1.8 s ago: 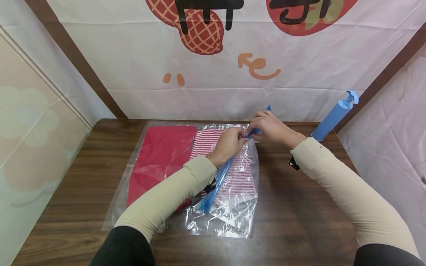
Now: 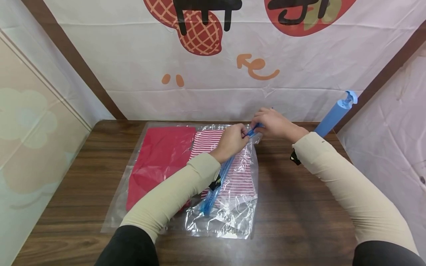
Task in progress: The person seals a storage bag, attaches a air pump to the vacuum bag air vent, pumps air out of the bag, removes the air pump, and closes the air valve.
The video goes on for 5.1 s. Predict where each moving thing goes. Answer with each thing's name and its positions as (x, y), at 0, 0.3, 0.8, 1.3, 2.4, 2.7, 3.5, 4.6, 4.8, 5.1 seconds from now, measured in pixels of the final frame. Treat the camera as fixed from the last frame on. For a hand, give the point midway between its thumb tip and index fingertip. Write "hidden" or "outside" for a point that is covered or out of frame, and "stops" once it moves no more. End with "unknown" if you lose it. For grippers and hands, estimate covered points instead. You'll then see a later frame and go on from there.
right hand: (246, 130) (244, 130) (246, 129) (247, 128) (247, 126) (250, 125) (253, 122) (258, 118) (258, 118) (260, 115)

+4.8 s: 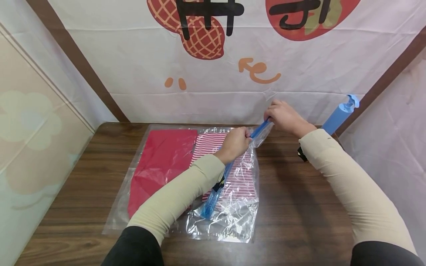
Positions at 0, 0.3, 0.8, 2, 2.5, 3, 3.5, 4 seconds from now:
clear vacuum storage bag with clothes: (191, 181) (191, 180) (191, 181) (192, 180) (202, 180) (213, 179) stops
left hand: (242, 139) (242, 139) (236, 145) (248, 138) (221, 138) (161, 167) (152, 177) (151, 178)
right hand: (259, 120) (261, 118) (259, 115) (247, 143) (259, 147) (274, 152) (284, 159) (278, 167)

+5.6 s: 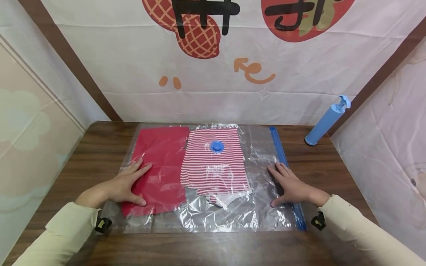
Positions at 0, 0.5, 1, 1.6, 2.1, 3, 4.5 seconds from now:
left hand: (142, 184) (146, 169) (171, 140) (199, 140) (202, 149) stops
right hand: (261, 185) (260, 169) (238, 146) (215, 133) (208, 143) (207, 146) (208, 147)

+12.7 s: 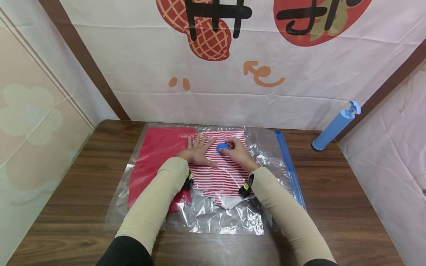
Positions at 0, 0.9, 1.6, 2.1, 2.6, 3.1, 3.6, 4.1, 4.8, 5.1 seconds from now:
round blue valve cap: (223, 148) (223, 148) (223, 147) (223, 147) (223, 148) (223, 147) (223, 147) (223, 147) (226, 145) (230, 142)

